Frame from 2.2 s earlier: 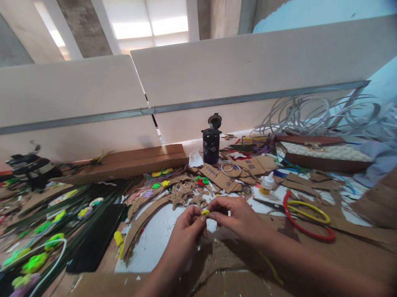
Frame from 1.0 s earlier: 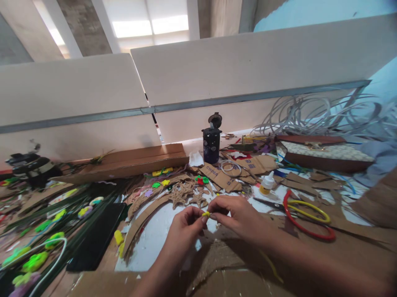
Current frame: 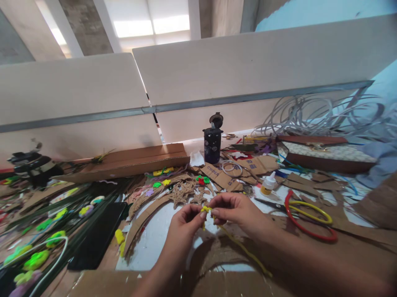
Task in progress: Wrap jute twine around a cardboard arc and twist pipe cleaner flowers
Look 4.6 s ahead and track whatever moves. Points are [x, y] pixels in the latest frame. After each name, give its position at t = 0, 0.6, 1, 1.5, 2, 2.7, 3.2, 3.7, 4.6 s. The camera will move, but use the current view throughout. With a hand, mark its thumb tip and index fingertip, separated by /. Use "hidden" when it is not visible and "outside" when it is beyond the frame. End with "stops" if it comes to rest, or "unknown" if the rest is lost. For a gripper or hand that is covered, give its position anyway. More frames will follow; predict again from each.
right hand: [209, 214]/[209, 210] [209, 216]/[211, 212] [208, 218]/[211, 216] [209, 213]/[212, 212] [210, 214]/[210, 213] [212, 216]/[206, 214] [212, 217]/[208, 218] [211, 218]/[208, 221] [212, 215]/[210, 217]

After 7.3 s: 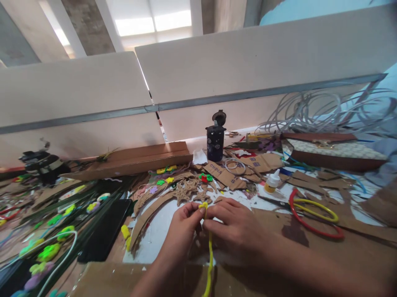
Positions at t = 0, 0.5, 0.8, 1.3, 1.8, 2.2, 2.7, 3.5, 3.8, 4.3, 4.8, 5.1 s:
yellow pipe cleaner: [204, 206] [211, 211] [210, 208] [208, 208] [210, 208] [211, 210] [212, 211] [211, 215] [209, 209] [210, 205] stops
left hand: [211, 210]/[204, 213] [218, 210]/[211, 216] [214, 208]/[209, 217] [215, 207]/[208, 214] [216, 209]/[212, 216] [217, 212]/[212, 217] [216, 215]/[213, 220] [215, 218]/[212, 220] [214, 213]/[206, 213] [213, 213]/[207, 209] [209, 208]/[203, 206] [212, 209]/[206, 208]
right hand: [208, 235]/[207, 230] [216, 206]/[219, 210] [215, 198]/[217, 191] [216, 210]/[211, 207] [216, 208]/[217, 213] [216, 210]/[216, 214] [218, 211]/[214, 214] [220, 211]/[214, 211] [220, 202]/[213, 202] [214, 210]/[216, 214] [214, 208]/[213, 210] [214, 210]/[212, 215]

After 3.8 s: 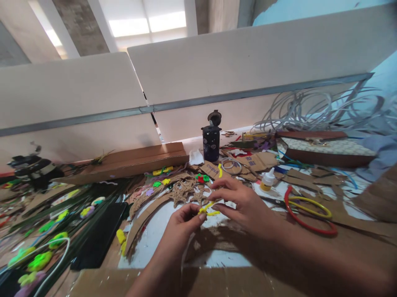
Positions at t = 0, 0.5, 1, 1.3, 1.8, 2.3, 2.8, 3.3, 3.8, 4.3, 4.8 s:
yellow pipe cleaner: [205, 210] [206, 207] [204, 205] [205, 206] [209, 210] [205, 205] [202, 203] stops
left hand: [210, 215]/[202, 215] [209, 214]/[203, 211] [205, 210]/[199, 208] [207, 211]/[202, 209] [212, 213]/[207, 213] [207, 208]/[203, 209] [204, 206]/[199, 206] stops
right hand: [216, 203]/[209, 203] [210, 211]/[212, 216] [210, 209]/[209, 211] [210, 211]/[208, 216] [213, 215]/[214, 222] [211, 213]/[207, 206] [209, 211]/[206, 207] [212, 213]/[203, 210] [215, 215]/[204, 210] [215, 218]/[204, 211] [214, 221]/[204, 215]

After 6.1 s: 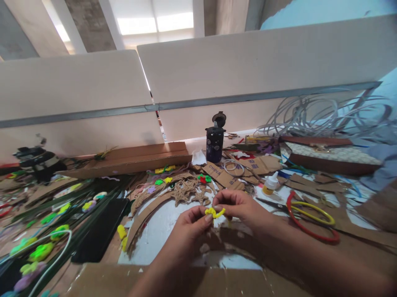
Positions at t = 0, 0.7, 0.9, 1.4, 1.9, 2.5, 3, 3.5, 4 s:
yellow pipe cleaner: [214, 213] [208, 208] [207, 209] [210, 212] [208, 210] [207, 209] [204, 207] [202, 206] [208, 208]
left hand: [215, 217]/[211, 218] [211, 210]/[205, 213] [212, 212]/[206, 216] [218, 214]/[210, 218] [206, 206]/[205, 211] [210, 211]/[205, 215] [205, 209]/[199, 213] [203, 207]/[199, 212] [210, 212]/[205, 213]

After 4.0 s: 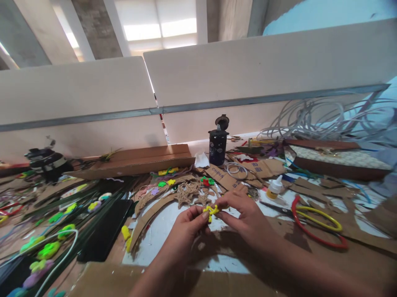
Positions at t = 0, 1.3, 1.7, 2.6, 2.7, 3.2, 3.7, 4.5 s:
yellow pipe cleaner: [212, 210] [212, 209] [208, 209] [216, 217] [217, 216] [215, 213] [210, 207] [210, 206]
left hand: [213, 214]/[208, 216] [216, 211]/[210, 214] [212, 208]/[207, 213] [218, 217]/[214, 221] [219, 219]/[214, 221] [216, 216]/[211, 219] [214, 211]/[209, 212] [214, 210]/[208, 213]

